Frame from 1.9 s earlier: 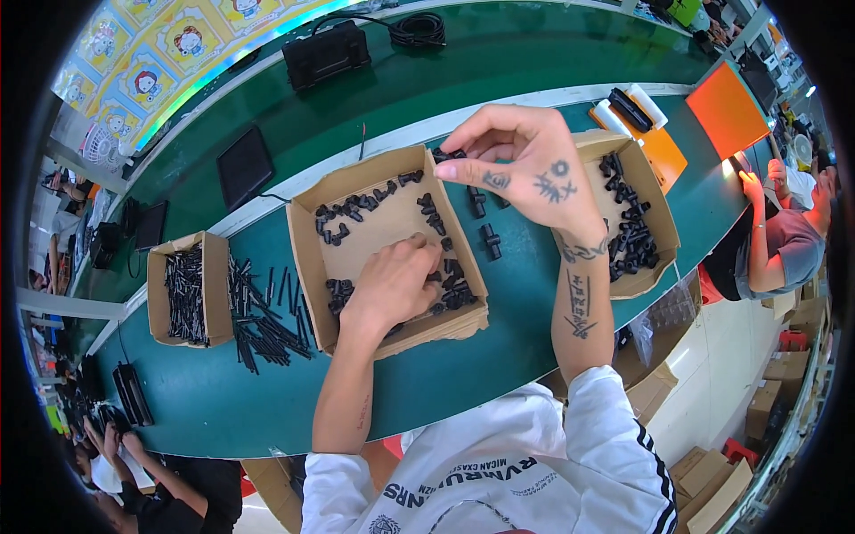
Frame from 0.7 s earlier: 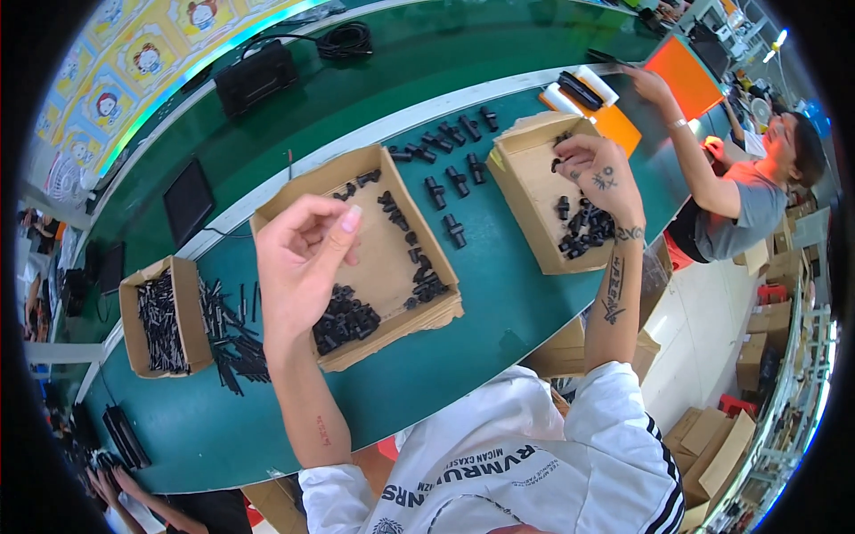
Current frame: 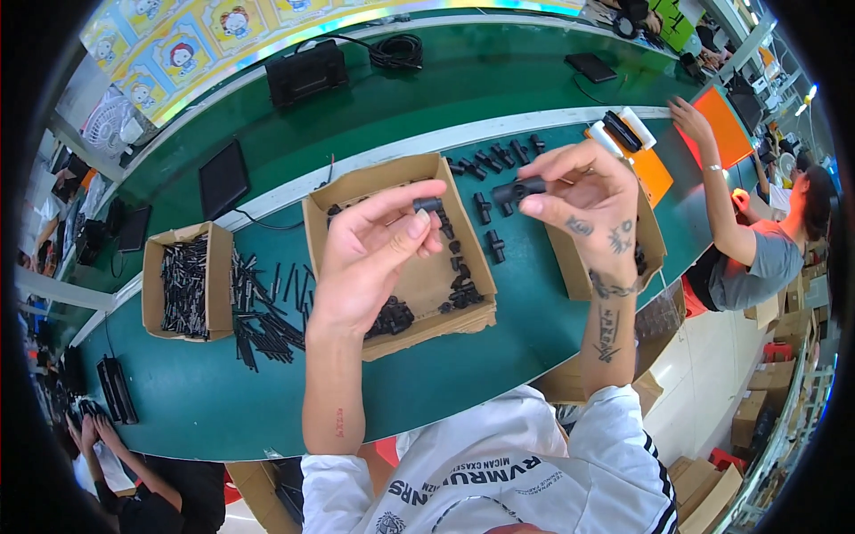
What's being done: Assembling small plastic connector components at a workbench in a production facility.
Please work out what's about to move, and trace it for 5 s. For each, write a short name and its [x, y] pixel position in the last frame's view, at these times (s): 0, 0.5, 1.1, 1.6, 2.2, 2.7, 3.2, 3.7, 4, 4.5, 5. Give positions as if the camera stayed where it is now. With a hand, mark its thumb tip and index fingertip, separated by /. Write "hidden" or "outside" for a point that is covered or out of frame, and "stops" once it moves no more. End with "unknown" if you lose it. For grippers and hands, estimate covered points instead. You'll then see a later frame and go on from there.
black T-shaped connector body: [518, 190] [463, 194] [439, 195] [422, 187] [354, 172] [355, 181] [418, 182] [437, 196] [445, 204] [441, 218] [444, 202]
small black connector plug: [427, 204] [416, 199] [405, 204] [401, 191] [329, 180] [332, 188] [396, 195] [412, 212] [419, 219] [415, 226] [427, 222]
small black connector plug: hidden hidden hidden hidden [390, 284] [410, 239] [450, 154] [475, 167] [478, 176] [468, 207] hidden
left hand: [424, 218]/[438, 182] [423, 215]/[422, 174] [415, 216]/[412, 174] [412, 202]/[408, 179] [333, 182]/[339, 171] [337, 189]/[345, 179] [411, 204]/[403, 175] [420, 220]/[412, 183] [418, 219]/[419, 186] [421, 228]/[423, 199] [413, 221]/[426, 191]
right hand: [523, 206]/[544, 174] [475, 211]/[483, 169] [460, 185]/[464, 191] [437, 181]/[442, 186] [399, 285]/[394, 276] [417, 282]/[403, 279] [455, 151]/[428, 142] [462, 194]/[490, 162] [459, 208]/[497, 178] [447, 254]/[483, 213] [424, 244]/[465, 194]

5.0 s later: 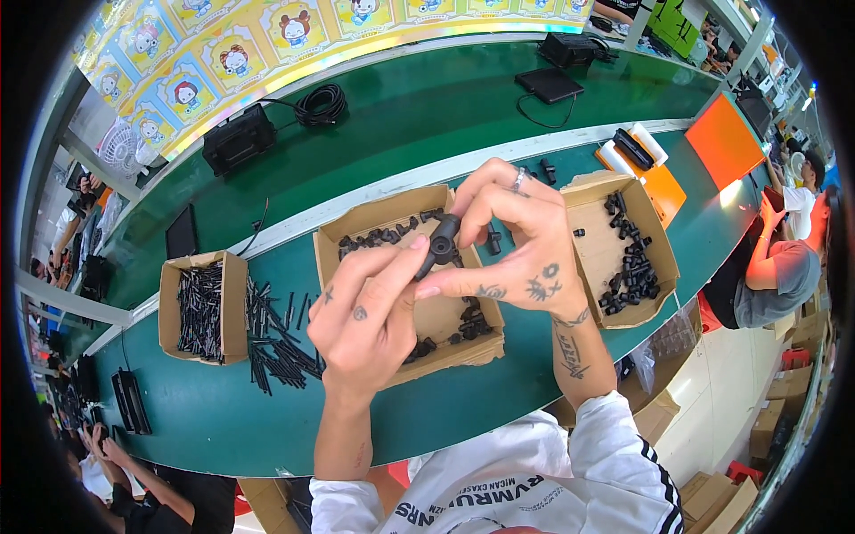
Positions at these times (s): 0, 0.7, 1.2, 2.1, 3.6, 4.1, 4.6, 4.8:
black T-shaped connector body: [442, 244] [447, 294] [467, 301] [526, 264] [517, 266] stops
left hand: [413, 263]/[421, 237] [431, 237]/[441, 275] [459, 245]/[468, 280] [437, 260]/[426, 271] [375, 316]/[381, 303] [374, 314]/[386, 307] [383, 313]/[391, 308] [382, 316]/[391, 308]
right hand: [422, 287]/[463, 236] [454, 324]/[452, 303] [474, 327]/[475, 310] [539, 279]/[529, 246] unknown

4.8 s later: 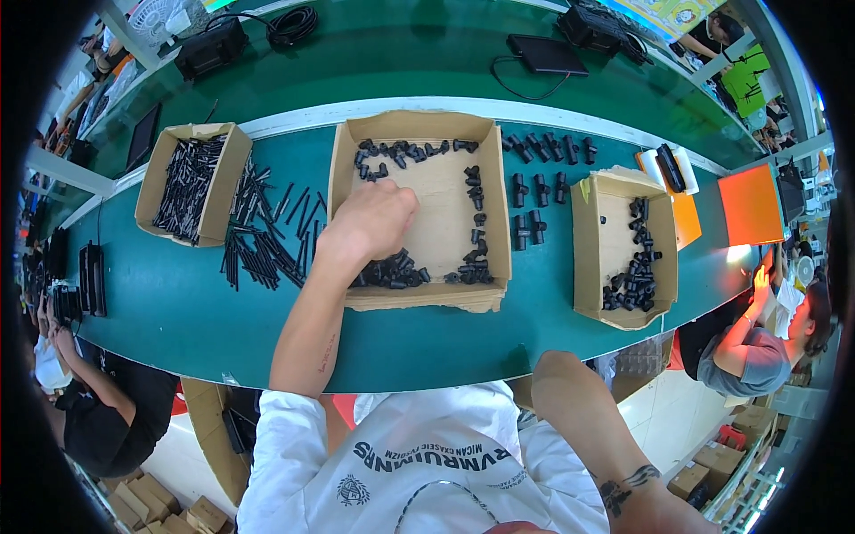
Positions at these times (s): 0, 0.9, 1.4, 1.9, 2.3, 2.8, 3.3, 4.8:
small black plastic fitting: hidden [432, 259] [430, 240] [424, 243] [425, 248] [429, 246] [427, 246] [399, 256]
left hand: [383, 233]/[395, 228] [409, 258]/[426, 252] [431, 248]/[436, 235] [431, 253]/[426, 238] [429, 258]/[429, 240] [425, 258]/[434, 240] [428, 256]/[432, 244] [399, 279]/[421, 258]

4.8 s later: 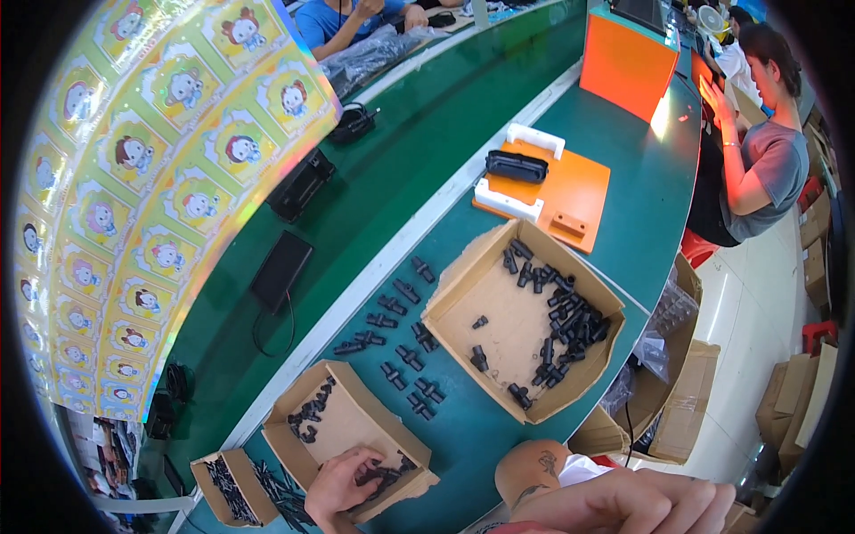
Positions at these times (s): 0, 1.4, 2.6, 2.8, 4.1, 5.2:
black device housing with green logo: hidden hidden [204, 369] [205, 365] [484, 486] [446, 488]
left hand: [379, 482]/[381, 459] [370, 469]/[369, 458] [222, 382]/[198, 380] [208, 384]/[190, 378] [501, 526]/[469, 493] [493, 505]/[496, 499]

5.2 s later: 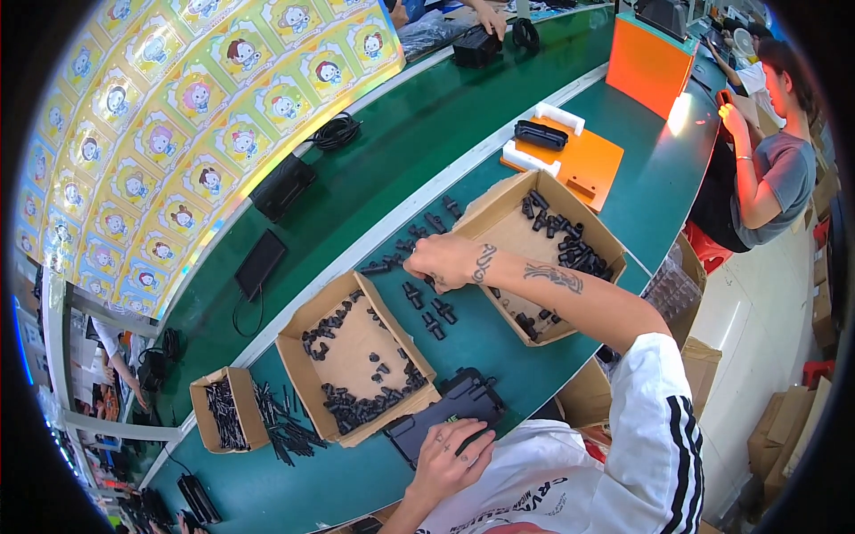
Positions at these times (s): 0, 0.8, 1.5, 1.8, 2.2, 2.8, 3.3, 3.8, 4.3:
assembled black T-connector: [430, 280] hidden hidden hidden hidden hidden [479, 432] [492, 407] hidden
black device housing with green logo: [445, 418] [446, 400] [442, 404] [443, 403] [441, 405] [438, 414] stops
left hand: [488, 446]/[493, 434] [399, 410]/[428, 416] [399, 413]/[421, 416] [406, 411]/[428, 416] [411, 413]/[436, 419] [421, 415]/[445, 427] [473, 417]/[466, 414] [502, 417]/[486, 385] [502, 418]/[494, 391]
right hand: [440, 285]/[428, 273] [455, 458]/[441, 440] [466, 453]/[434, 442] [480, 452]/[431, 443] [487, 450]/[427, 445] [468, 463]/[441, 453] [491, 438]/[466, 416] [512, 417]/[491, 394] [516, 404]/[491, 387]

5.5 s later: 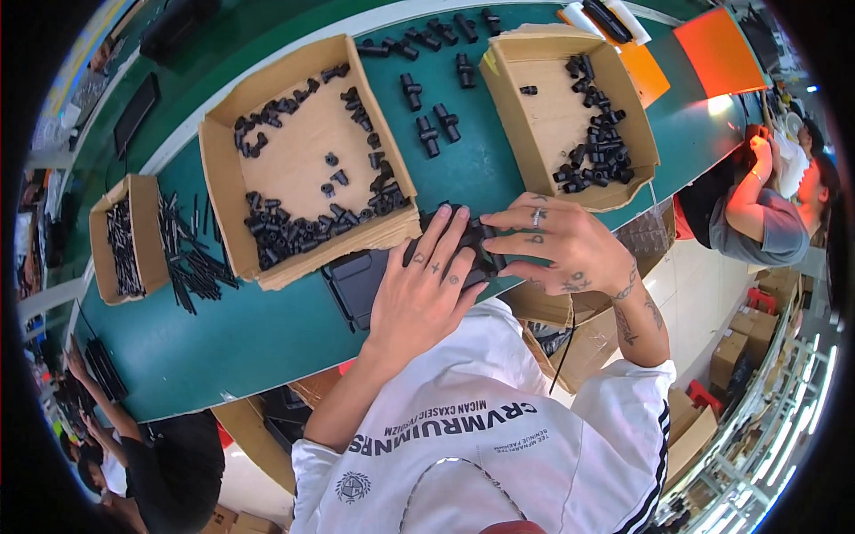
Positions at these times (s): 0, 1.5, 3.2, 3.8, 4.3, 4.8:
assembled black T-connector: [490, 250] [489, 248] outside hidden hidden hidden
black device housing with green logo: [412, 267] [410, 274] outside hidden hidden hidden
left hand: [475, 285]/[467, 251] [480, 291]/[464, 270] [389, 212]/[378, 174] [385, 247]/[382, 205] [360, 215]/[362, 188] [340, 197]/[341, 177]
right hand: [514, 279]/[493, 248] [499, 266]/[489, 248] outside outside [267, 27]/[267, 28] [297, 161]/[301, 151]

